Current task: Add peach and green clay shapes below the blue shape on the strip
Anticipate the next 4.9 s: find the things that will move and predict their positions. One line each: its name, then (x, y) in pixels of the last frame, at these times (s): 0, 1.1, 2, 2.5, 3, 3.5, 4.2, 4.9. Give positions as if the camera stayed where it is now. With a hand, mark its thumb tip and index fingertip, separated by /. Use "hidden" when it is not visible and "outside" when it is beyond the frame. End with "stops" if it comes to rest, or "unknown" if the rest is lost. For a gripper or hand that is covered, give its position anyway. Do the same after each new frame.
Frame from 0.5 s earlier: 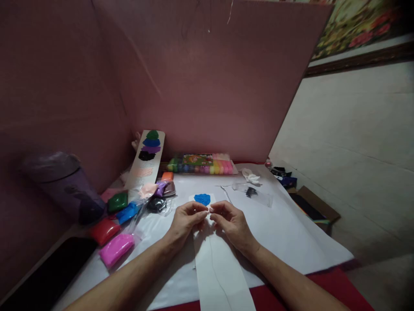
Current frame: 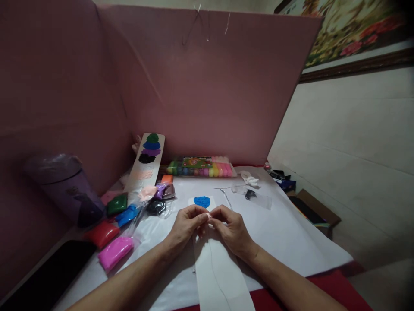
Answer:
right hand: (211, 220)/(210, 221) (214, 213)/(216, 216) (212, 219)/(210, 219) (212, 218)/(211, 218) (213, 218)/(210, 221) (213, 220)/(211, 219) (216, 213)/(217, 217) (212, 219)/(210, 218)

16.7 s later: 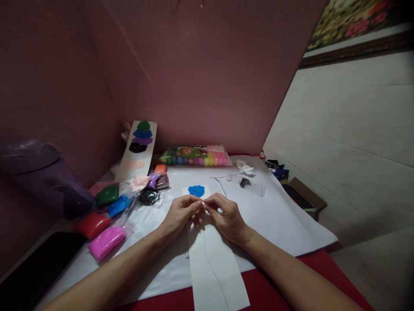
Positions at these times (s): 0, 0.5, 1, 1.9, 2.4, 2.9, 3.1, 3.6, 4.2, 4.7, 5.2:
right hand: (207, 206)/(203, 207) (208, 201)/(209, 203) (206, 209)/(203, 205) (205, 207)/(204, 209) (208, 200)/(207, 202) (206, 203)/(204, 205) (203, 209)/(203, 206) (206, 206)/(205, 207) (205, 208)/(203, 208) (206, 208)/(203, 208) (210, 199)/(211, 202)

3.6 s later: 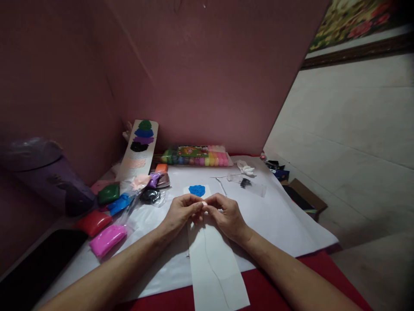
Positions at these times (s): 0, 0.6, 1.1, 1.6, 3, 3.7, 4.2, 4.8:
right hand: (207, 206)/(205, 207) (206, 207)/(204, 207) (207, 207)/(204, 208) (210, 199)/(212, 202) (208, 207)/(204, 205) stops

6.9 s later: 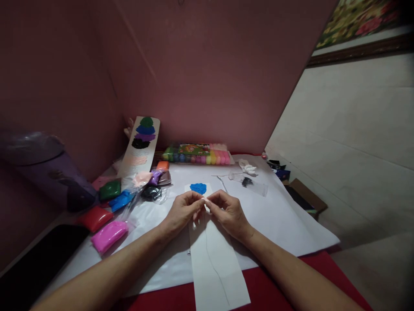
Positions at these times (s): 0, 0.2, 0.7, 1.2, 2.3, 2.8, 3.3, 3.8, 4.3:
right hand: (208, 202)/(208, 205) (211, 197)/(213, 200) (207, 204)/(207, 200) (207, 202)/(206, 203) (207, 205)/(206, 200) (212, 194)/(214, 195) (207, 204)/(207, 197) (207, 204)/(207, 202) (210, 197)/(212, 200)

